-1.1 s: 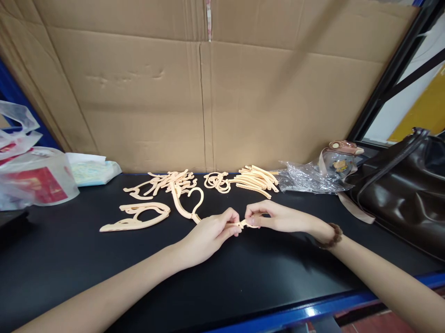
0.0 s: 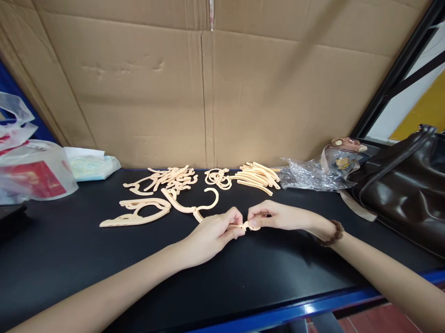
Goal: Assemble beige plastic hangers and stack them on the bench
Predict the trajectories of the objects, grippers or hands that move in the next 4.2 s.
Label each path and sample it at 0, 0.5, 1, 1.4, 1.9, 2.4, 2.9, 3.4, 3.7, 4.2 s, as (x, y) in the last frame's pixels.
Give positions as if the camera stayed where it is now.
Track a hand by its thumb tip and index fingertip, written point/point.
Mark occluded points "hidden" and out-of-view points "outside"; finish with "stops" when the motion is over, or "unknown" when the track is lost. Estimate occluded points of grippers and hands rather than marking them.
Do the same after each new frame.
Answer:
beige folding hanger: (195, 212) (194, 213) (194, 213) (195, 213) (215, 218) (224, 222) (227, 224) (236, 233) stops
beige notched hanger end piece: (252, 226) (252, 227) (252, 228) (252, 228) (267, 212) (264, 200) (244, 217) (251, 205) (243, 203) hidden
left hand: (243, 229)/(236, 231) (243, 229)/(242, 229) (243, 231)/(246, 230) (245, 230)/(242, 232) (241, 227)/(242, 221) (237, 231)/(238, 223) (228, 225)/(237, 215) (224, 240)/(235, 216) (224, 238)/(238, 213) (233, 246)/(240, 210)
right hand: (248, 226)/(256, 232) (248, 225)/(254, 230) (251, 226)/(257, 231) (249, 225)/(259, 231) (258, 227)/(262, 221) (273, 210)/(267, 221) (259, 217)/(253, 225) (258, 212)/(246, 214) (251, 210)/(246, 209) (246, 246)/(237, 217)

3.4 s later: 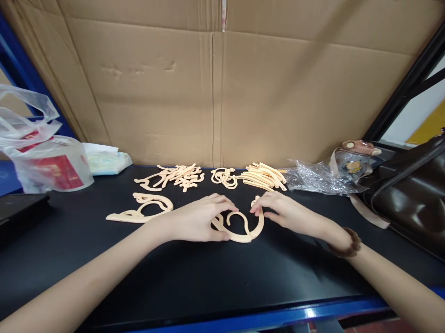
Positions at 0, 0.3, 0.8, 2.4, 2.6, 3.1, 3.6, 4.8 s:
beige folding hanger: (241, 231) (242, 228) (242, 229) hidden (151, 208) (149, 208) (151, 206) (141, 205)
left hand: (229, 237)/(240, 215) (229, 236)/(244, 212) (237, 245)/(245, 210) unknown
right hand: (263, 213)/(252, 213) (256, 210)/(252, 209) (251, 245)/(242, 216) (252, 223)/(248, 214) (252, 224)/(247, 215) (253, 224)/(246, 215) (252, 225)/(246, 216) (234, 194)/(236, 193)

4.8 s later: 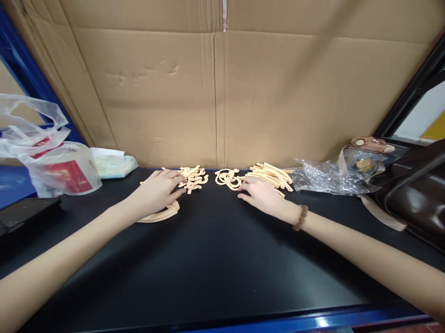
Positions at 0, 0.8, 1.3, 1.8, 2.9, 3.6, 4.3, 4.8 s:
beige hanger hook: hidden (235, 183) (237, 198) (244, 214) (242, 225) (245, 228) stops
beige notched hanger end piece: hidden (196, 187) (217, 198) (231, 230) stops
beige notched hanger end piece: hidden hidden hidden hidden (206, 193) (221, 224) (219, 230) (219, 231)
beige curved hanger arm: hidden hidden hidden hidden hidden hidden (283, 174) (275, 150)
beige curved hanger arm: hidden hidden hidden hidden hidden hidden (286, 176) (279, 151)
left hand: (188, 188)/(188, 185) (200, 187)/(194, 191) (217, 199)/(217, 199) (234, 238)/(235, 240) (212, 206)/(204, 209) (231, 228)/(235, 226) (227, 223)/(231, 225) (218, 215)/(232, 208)
right hand: (240, 195)/(241, 194) (235, 187)/(240, 194) (243, 207)/(246, 212) (252, 223)/(255, 229) (248, 228)/(256, 230) (276, 176)/(278, 166) (278, 169)/(280, 173) (278, 152)/(277, 152)

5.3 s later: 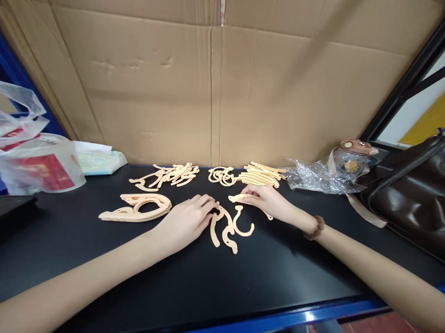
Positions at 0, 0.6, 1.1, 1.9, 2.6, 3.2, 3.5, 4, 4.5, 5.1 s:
beige hanger hook: (239, 225) (239, 225) (239, 225) (236, 227) (241, 201) (245, 194) (259, 179) (260, 181) (259, 183) (250, 191)
beige curved hanger arm: (247, 199) (249, 214) (249, 214) (249, 214) (249, 214) (249, 214) (249, 214) (243, 200) (232, 199) (235, 247)
beige curved hanger arm: (255, 201) (263, 203) (255, 209) (237, 200) stops
left hand: (210, 212)/(218, 208) (215, 213)/(216, 214) (206, 212)/(221, 206) (207, 210)/(220, 210) (230, 217)/(233, 220) (232, 224)/(231, 212) (225, 205)/(231, 199) (222, 197)/(222, 202) (210, 189)/(207, 201) (244, 228)/(238, 227)
right hand: (240, 199)/(242, 202) (250, 198)/(252, 196) (245, 196)/(246, 194) (240, 246)/(246, 238) (252, 197)/(248, 199) (244, 196)/(247, 211) (257, 179)/(258, 191) (258, 179)/(255, 191) (256, 180)/(254, 191) (251, 187)/(248, 199)

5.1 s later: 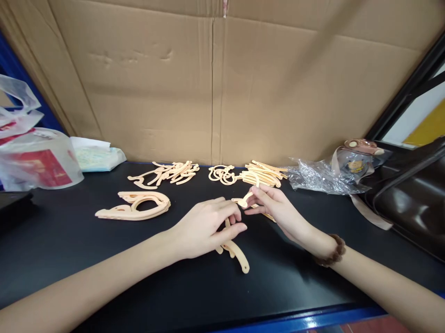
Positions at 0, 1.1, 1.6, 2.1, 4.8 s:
beige hanger hook: (252, 191) (251, 191) (247, 193) (251, 195) (235, 186)
beige curved hanger arm: (235, 248) (203, 208) (209, 209) (207, 207) (191, 205)
left hand: (245, 229)/(239, 227) (238, 216)/(219, 222) (240, 218)/(223, 228) (243, 217)/(217, 228) (223, 201)/(217, 211)
right hand: (252, 186)/(249, 199) (246, 199)/(242, 197) (242, 209)/(239, 207) (245, 209)/(242, 206) unknown

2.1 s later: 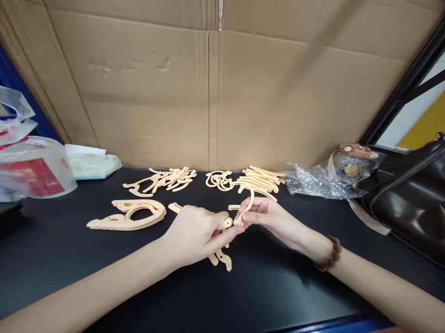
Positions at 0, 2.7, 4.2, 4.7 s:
beige hanger hook: (248, 203) (232, 193) stops
beige curved hanger arm: (202, 217) (185, 215) stops
left hand: (240, 226)/(213, 237) (220, 209)/(213, 219) stops

